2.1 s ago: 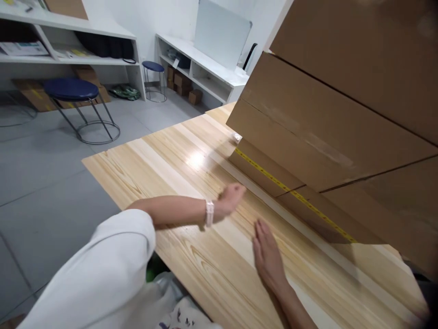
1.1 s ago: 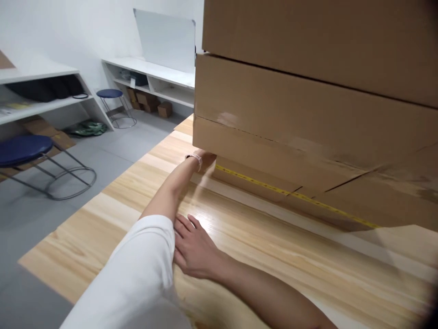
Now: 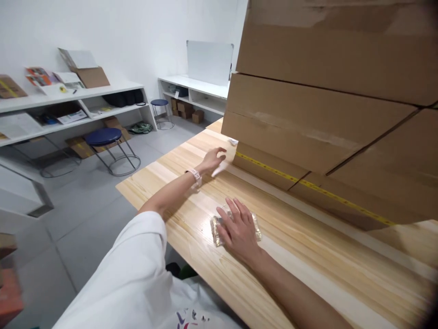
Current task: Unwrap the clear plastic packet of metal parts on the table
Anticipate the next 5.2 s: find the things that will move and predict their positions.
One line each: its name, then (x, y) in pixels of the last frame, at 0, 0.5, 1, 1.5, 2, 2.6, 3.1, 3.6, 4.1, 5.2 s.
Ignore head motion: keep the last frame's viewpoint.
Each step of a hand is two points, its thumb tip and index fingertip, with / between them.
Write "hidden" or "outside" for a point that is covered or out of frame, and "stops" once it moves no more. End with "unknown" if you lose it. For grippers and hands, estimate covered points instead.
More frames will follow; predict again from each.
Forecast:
flat shiny packet of metal parts: (236, 228) (228, 220) (226, 213) (236, 222) (312, 243) (342, 243) stops
clear plastic wrapping sheet: (233, 142) (229, 144) (226, 147) (232, 191) (273, 202) (268, 212) (271, 216) (282, 217) (277, 219) (268, 209)
right hand: (221, 224)/(218, 210) (198, 231)/(200, 228) (192, 225)/(197, 209) (202, 224)/(204, 212) (282, 225)/(282, 217) (270, 224)/(274, 205) (279, 228)/(284, 205) (295, 222)/(290, 225) (298, 223)/(288, 223) (313, 235)/(307, 218)

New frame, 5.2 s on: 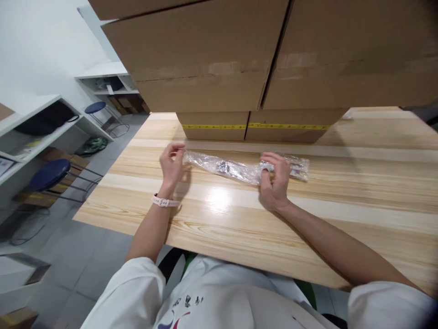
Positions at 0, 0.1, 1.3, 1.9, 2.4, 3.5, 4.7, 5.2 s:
clear plastic wrapping sheet: (223, 167) (223, 168) (226, 189) (238, 187) (237, 187) (236, 193) (242, 191) (239, 191)
small clear bag of round metal parts: (223, 166) (223, 167) (229, 191) (238, 194) (240, 193) (239, 215) (235, 208) (235, 208)
left hand: (181, 151)/(184, 148) (195, 155)/(199, 152) (227, 199)/(226, 194) (240, 203)/(247, 190) (236, 197)/(246, 184) (232, 215)/(239, 211) (221, 197)/(229, 179) (209, 191)/(216, 176)
right hand: (265, 170)/(257, 158) (257, 171)/(249, 164) (241, 202)/(242, 202) (266, 187)/(265, 186) (245, 198)/(243, 189) (245, 188)/(244, 184) (254, 203)/(241, 179) (255, 191)/(249, 182)

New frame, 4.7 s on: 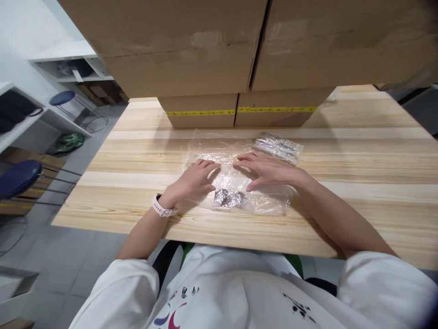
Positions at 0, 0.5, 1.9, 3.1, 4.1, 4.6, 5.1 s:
clear plastic wrapping sheet: (234, 178) (231, 178) (230, 177) (230, 184) (230, 184) (230, 184) (234, 193)
small clear bag of round metal parts: (229, 197) (229, 197) (229, 197) (225, 194) (221, 193) (226, 173) (259, 135)
left hand: (213, 187)/(220, 168) (201, 181)/(207, 166) (215, 180)/(216, 181) (219, 195)/(218, 191) (217, 182)/(212, 179) (219, 167)/(209, 163) (233, 197)/(236, 176)
right hand: (246, 189)/(232, 167) (246, 178)/(240, 169) (235, 184)/(235, 184) (235, 199)/(242, 203) (234, 207)/(233, 200) (233, 188)/(234, 179) (259, 142)/(268, 137)

